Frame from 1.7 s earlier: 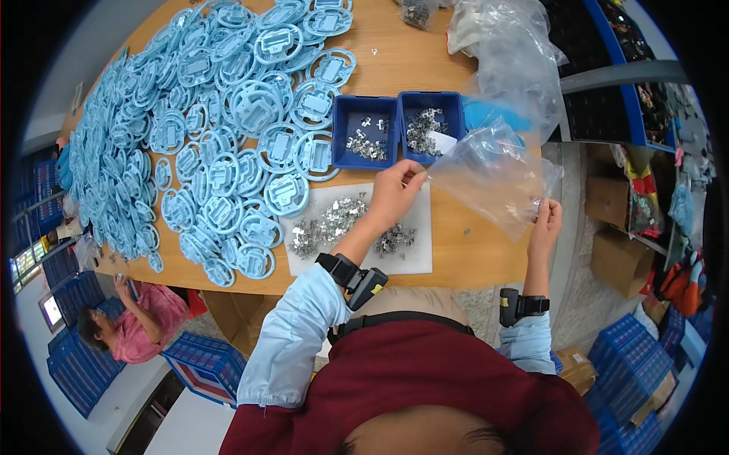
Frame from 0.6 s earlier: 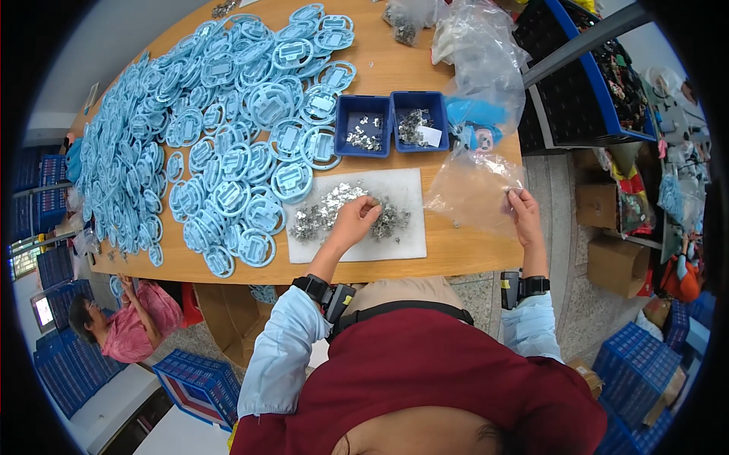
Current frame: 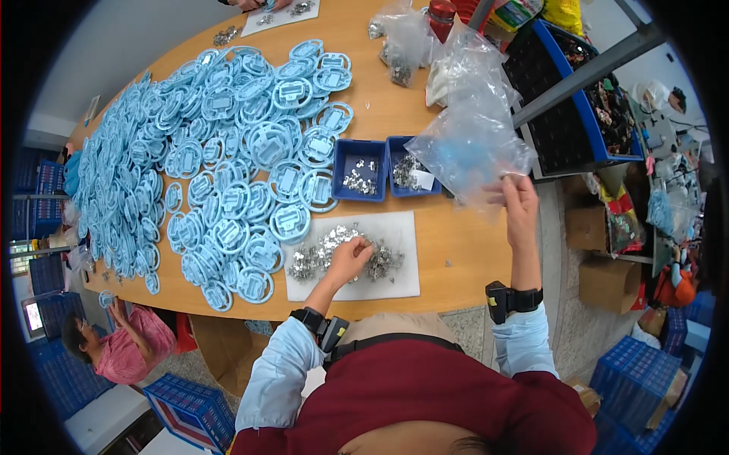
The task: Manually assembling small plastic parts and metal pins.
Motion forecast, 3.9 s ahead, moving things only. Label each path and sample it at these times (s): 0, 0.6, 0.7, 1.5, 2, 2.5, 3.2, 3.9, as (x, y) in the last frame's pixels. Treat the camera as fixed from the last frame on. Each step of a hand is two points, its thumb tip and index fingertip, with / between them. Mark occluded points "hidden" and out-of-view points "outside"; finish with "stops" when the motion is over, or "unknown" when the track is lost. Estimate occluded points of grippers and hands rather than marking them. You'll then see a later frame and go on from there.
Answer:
clear plastic bag: (469, 154) (454, 78) (457, 93) (445, 86) (449, 93) (446, 99) (433, 97) (405, 121)
left hand: (371, 249)/(369, 249) (360, 264)/(358, 263) (353, 268)/(352, 266) (306, 308)/(307, 309) (296, 309)/(295, 310) (286, 325)/(288, 326) (284, 321)/(286, 322) (288, 308)/(289, 304)
right hand: (511, 178)/(505, 170) (444, 121)/(445, 121) (446, 131)/(448, 132) (446, 116)/(440, 103) (453, 138)/(451, 117) (454, 91)/(458, 88) (438, 98)/(440, 88) (387, 336)/(390, 336)

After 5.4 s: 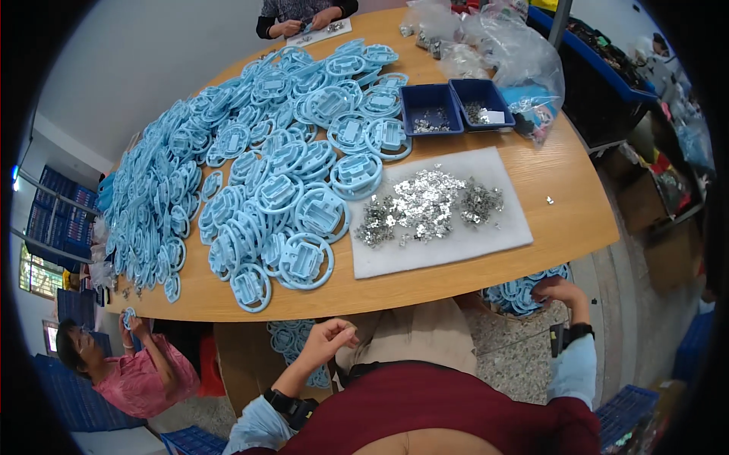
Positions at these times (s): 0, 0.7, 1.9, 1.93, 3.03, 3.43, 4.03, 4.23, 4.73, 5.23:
white paper slip: (493, 117) (493, 117) (538, 107) (554, 113) hidden hidden hidden hidden hidden hidden
thin metal pick tool: hidden hidden hidden hidden hidden hidden (463, 218) (477, 211) (479, 218) (465, 215)
left hand: (350, 330)/(354, 331) (338, 373)/(341, 377) (355, 377)/(357, 384) (353, 377)/(355, 384) (346, 403)/(347, 412) (369, 286)/(365, 257) (406, 278)/(403, 238) (404, 277)/(400, 238) (434, 261)/(425, 213) (441, 264)/(433, 213)
right hand: (534, 289)/(532, 292) (505, 143)/(500, 137) (545, 116)/(551, 117) (557, 120)/(563, 122) (447, 248)/(445, 240) (410, 235)/(401, 227) (469, 224)/(463, 213) (479, 217)/(474, 207) (475, 222)/(472, 215) (461, 216)/(460, 210)

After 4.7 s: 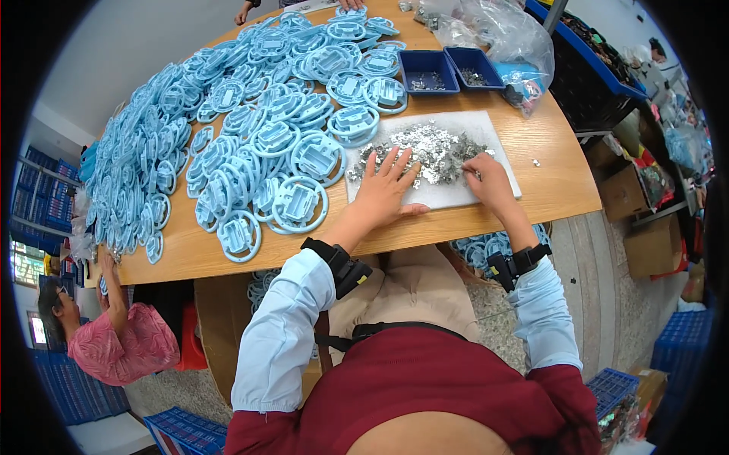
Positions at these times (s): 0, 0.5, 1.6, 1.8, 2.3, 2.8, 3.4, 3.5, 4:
thin metal pick tool: (469, 171) (456, 166) (460, 171) (467, 167) (451, 165) (442, 167) (458, 162) (462, 162) (480, 171)
left hand: (426, 209)/(418, 163) (433, 211)/(425, 162) (371, 212)/(352, 174) (373, 206)/(361, 179) (432, 173)/(429, 177) (425, 168)/(423, 175) (428, 172)/(425, 180) (427, 172)/(424, 180) (423, 177)/(419, 175)
right hand: (466, 174)/(463, 168) (453, 166)/(451, 161) (454, 174)/(455, 168) (457, 168)/(459, 169) (445, 167)/(446, 170) (434, 173)/(436, 178) (449, 159)/(448, 158) (453, 157)/(452, 157) (475, 172)/(473, 162)

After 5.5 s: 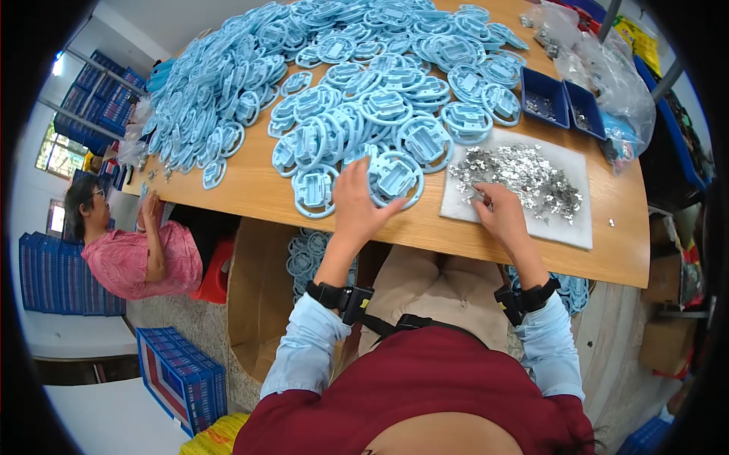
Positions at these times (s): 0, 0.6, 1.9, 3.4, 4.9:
light blue plastic steering wheel: (395, 180) (395, 180) (430, 205) (493, 230) (492, 238)
thin metal pick tool: (480, 199) (491, 213) (515, 203) (509, 217) (511, 216)
left hand: (398, 196)/(367, 160) (353, 200)/(319, 177) (407, 189)/(410, 176) (492, 248)/(496, 206) (498, 233)/(489, 208)
right hand: (477, 202)/(479, 190) (500, 217)/(499, 212) (505, 204)/(506, 199) (507, 219)/(507, 212) (503, 221)/(504, 211)

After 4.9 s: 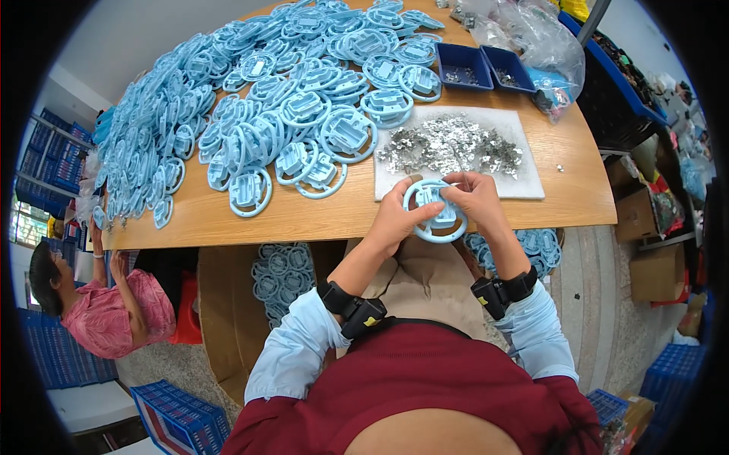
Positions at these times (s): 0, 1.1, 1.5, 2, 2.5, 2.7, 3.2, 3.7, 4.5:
light blue plastic steering wheel: (435, 209) (409, 201) (414, 205) (426, 236) (424, 215) (424, 214) (429, 210) stops
left hand: (439, 202)/(427, 181) (406, 195)/(406, 193) (405, 195)/(409, 199) (416, 231)/(421, 231) (405, 224)/(393, 201) (424, 228)/(408, 188) (428, 230)/(421, 190) (432, 229)/(423, 186) (436, 223)/(424, 185)
right hand: (444, 191)/(445, 182) (451, 176)/(447, 169) (450, 178)/(449, 172) (441, 211)/(434, 200) (452, 175)/(449, 169) (452, 175)/(446, 169) (452, 178)/(448, 170) (442, 185)/(443, 181) (445, 203)/(439, 183)

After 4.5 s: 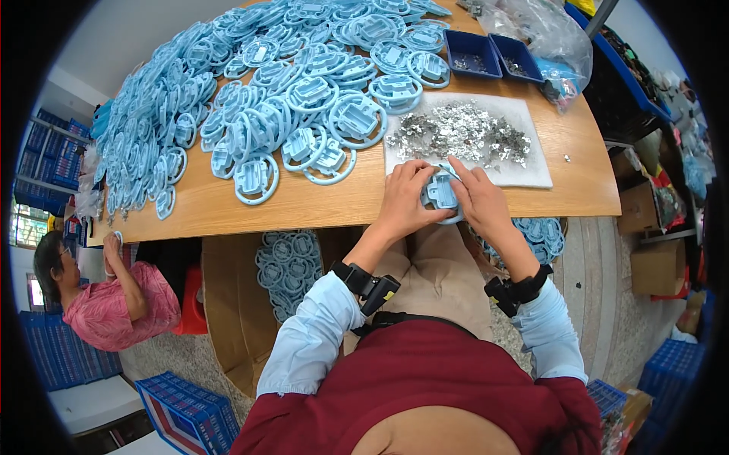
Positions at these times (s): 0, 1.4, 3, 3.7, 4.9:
thin metal pick tool: (450, 173) (498, 171) (452, 180) (453, 183) (459, 165)
right hand: (455, 190)/(450, 170) (500, 173)/(499, 169) (455, 184)/(454, 177) (452, 185)/(451, 174) (453, 175)/(459, 154)

